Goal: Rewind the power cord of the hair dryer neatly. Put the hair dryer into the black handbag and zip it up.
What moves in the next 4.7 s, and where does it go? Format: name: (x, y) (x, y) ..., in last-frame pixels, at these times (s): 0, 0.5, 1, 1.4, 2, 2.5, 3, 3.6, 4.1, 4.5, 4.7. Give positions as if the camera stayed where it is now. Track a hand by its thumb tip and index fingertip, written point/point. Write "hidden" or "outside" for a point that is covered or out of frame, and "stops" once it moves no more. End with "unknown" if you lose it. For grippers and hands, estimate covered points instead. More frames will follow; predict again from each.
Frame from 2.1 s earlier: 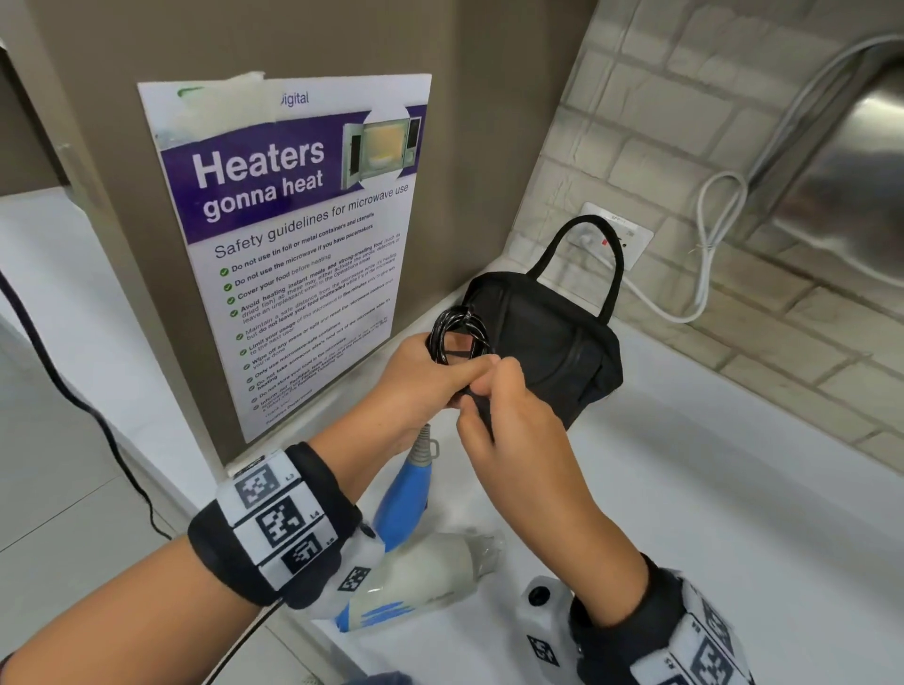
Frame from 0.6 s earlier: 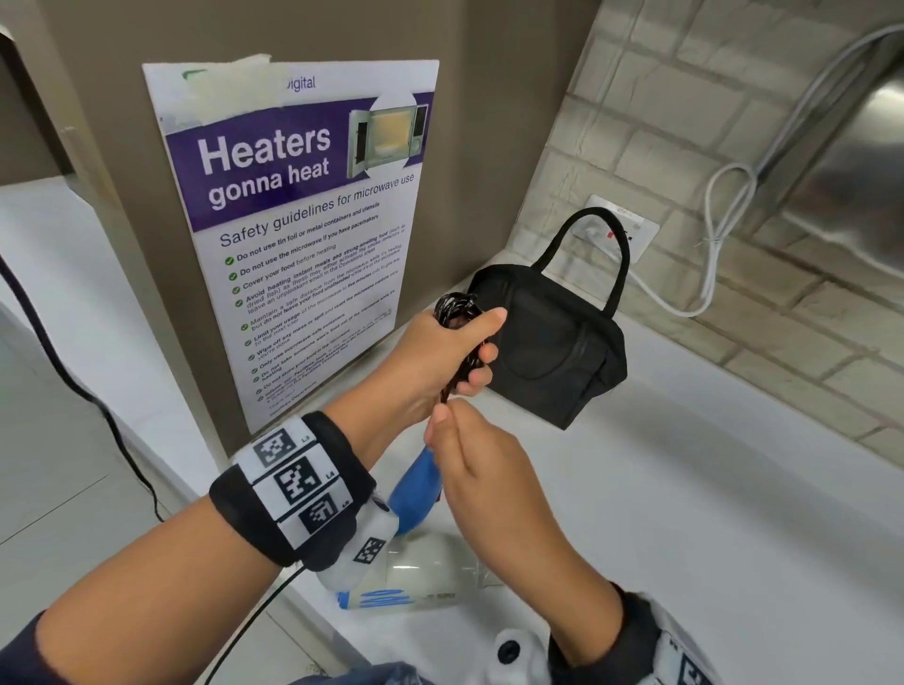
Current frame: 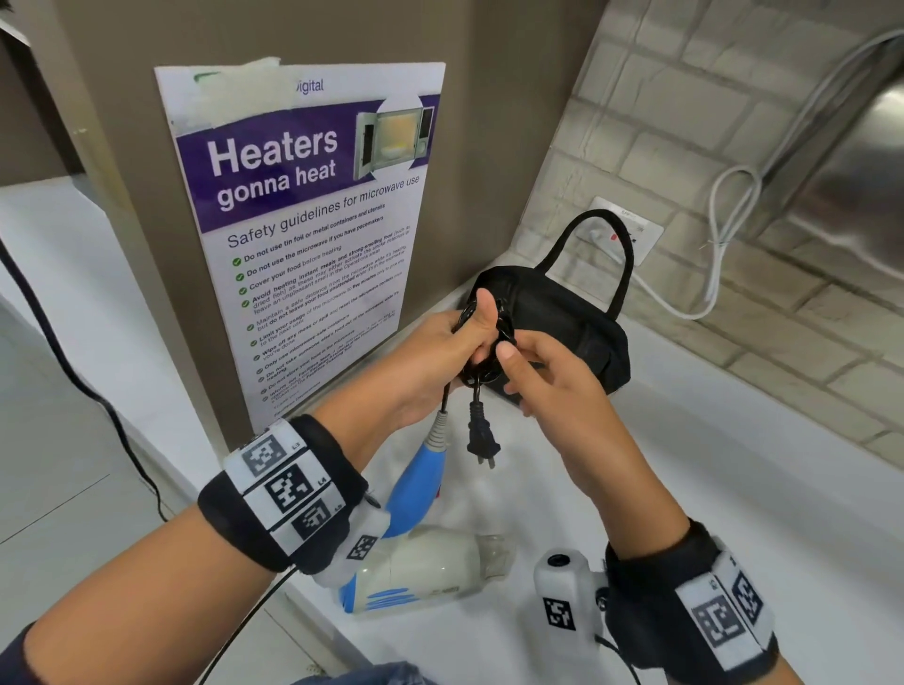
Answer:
white and blue hair dryer with black cord: (418, 565) (419, 568) (431, 558) (436, 564) (547, 606) (600, 630) (604, 629) (596, 625) stops
black zippered handbag: (558, 325) (558, 325) (558, 325) (558, 325) (558, 325) (558, 325) (558, 325) (558, 325) (541, 345) (530, 397) (489, 428)
left hand: (496, 289)/(482, 349) (489, 300)/(483, 338) (493, 400)/(499, 377) (450, 494)/(467, 456) (540, 523)/(536, 495) (587, 545)/(575, 530) (592, 545)/(570, 549) (534, 488)/(538, 490) (477, 437)/(483, 440) (469, 377)/(482, 378) (468, 372)/(481, 365)
right hand: (502, 344)/(496, 339) (505, 346)/(489, 352) (532, 361)/(519, 364) (563, 366)/(537, 392) (622, 464)/(627, 468) (645, 520)/(635, 526) (648, 532)/(646, 547) (636, 469)/(636, 453) (592, 373)/(602, 342) (618, 389)/(621, 393) (571, 394)/(576, 395)

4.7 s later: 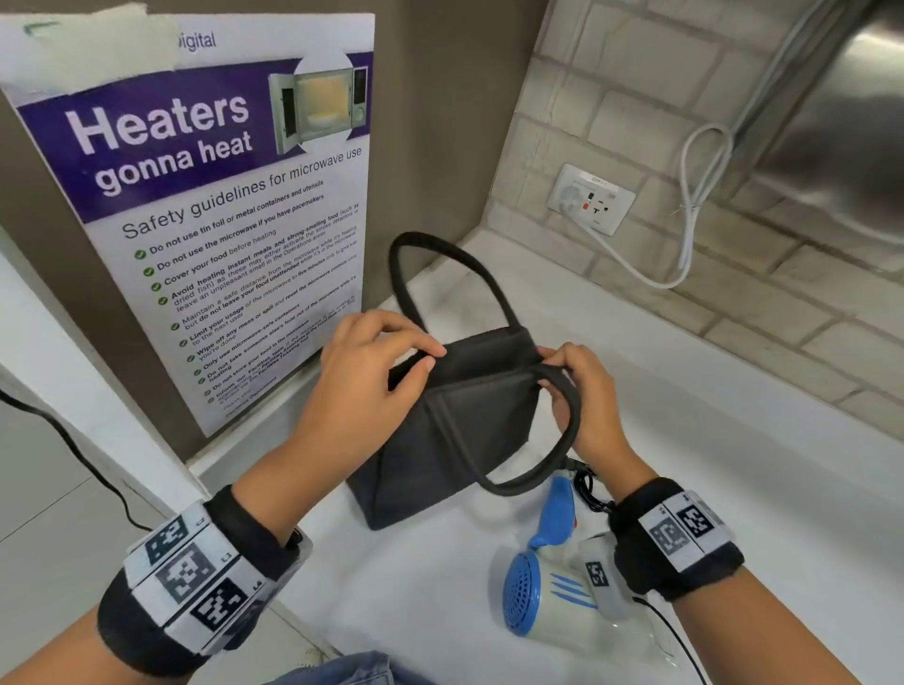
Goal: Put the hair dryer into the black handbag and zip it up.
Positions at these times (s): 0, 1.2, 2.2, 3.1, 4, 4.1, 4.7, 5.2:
white and blue hair dryer with black cord: (568, 605) (568, 605) (568, 605) (568, 605) (568, 605) (568, 605) (597, 614) (568, 596)
black zippered handbag: (445, 419) (405, 443) (426, 402) (420, 425) (433, 426) (438, 432) stops
left hand: (428, 359)/(442, 350) (390, 390)/(384, 402) (402, 345)/(389, 368) (378, 349)/(387, 335) (447, 333)/(448, 332) (491, 357)/(492, 357) (593, 644)/(585, 581) (528, 624)/(581, 531)
right hand: (543, 374)/(546, 375) (492, 342)/(486, 338) (355, 446)/(344, 458) (511, 450)/(470, 438) (577, 411)/(564, 387) (596, 422)/(583, 401) (613, 529)/(593, 497) (603, 493)/(603, 470)

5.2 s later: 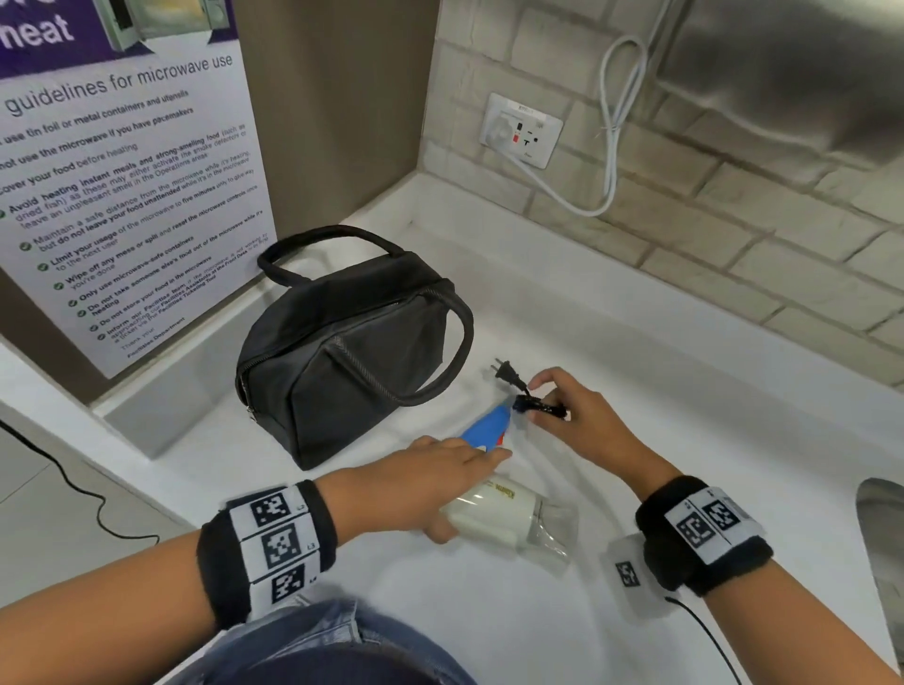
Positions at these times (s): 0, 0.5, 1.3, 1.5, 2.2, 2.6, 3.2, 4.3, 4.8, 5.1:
white and blue hair dryer with black cord: (490, 506) (464, 452) (419, 215) (351, 262) (315, 374) (328, 375) (336, 360) hidden hidden hidden
black zippered handbag: (346, 354) (346, 354) (346, 354) (334, 364) (338, 373) (340, 364) (334, 361) (315, 343) (338, 346) (341, 343)
left hand: (455, 535)/(506, 449) (453, 489)/(497, 407) (318, 231)/(335, 220) (320, 297)/(316, 281) (307, 274)/(309, 281) (313, 285)/(314, 282) (294, 346)/(295, 260) (305, 274)/(295, 268) (286, 366)/(263, 369) (289, 362)/(276, 353)
right hand: (530, 414)/(530, 393) (498, 443)/(468, 393) (464, 273)/(483, 239) (430, 269)/(437, 233) (373, 378)/(346, 363) (374, 381)/(357, 373) (357, 321)/(372, 323) (329, 314)/(378, 327) (333, 290)/(376, 311) (338, 288)/(377, 313)

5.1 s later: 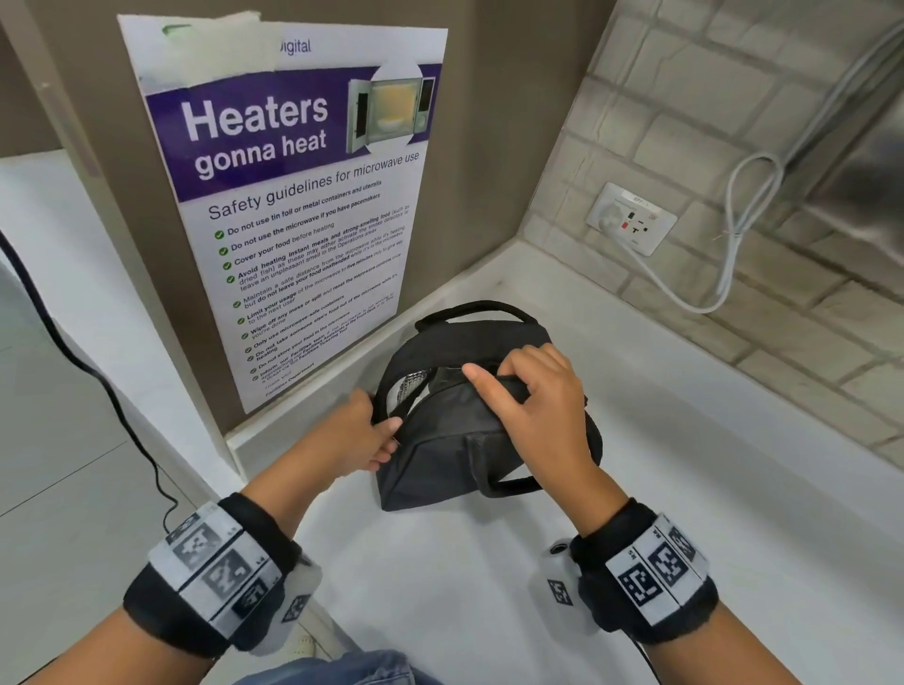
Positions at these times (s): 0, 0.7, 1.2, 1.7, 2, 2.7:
left hand: (397, 419)/(382, 406) (385, 427)/(385, 450) (436, 426)/(426, 425) (431, 425)/(433, 409) (403, 430)/(403, 417) (416, 411)/(434, 386)
right hand: (473, 367)/(502, 395) (449, 397)/(462, 394) (436, 393)/(437, 399) (466, 383)/(472, 402) (566, 347)/(569, 359) (556, 429)/(547, 431)

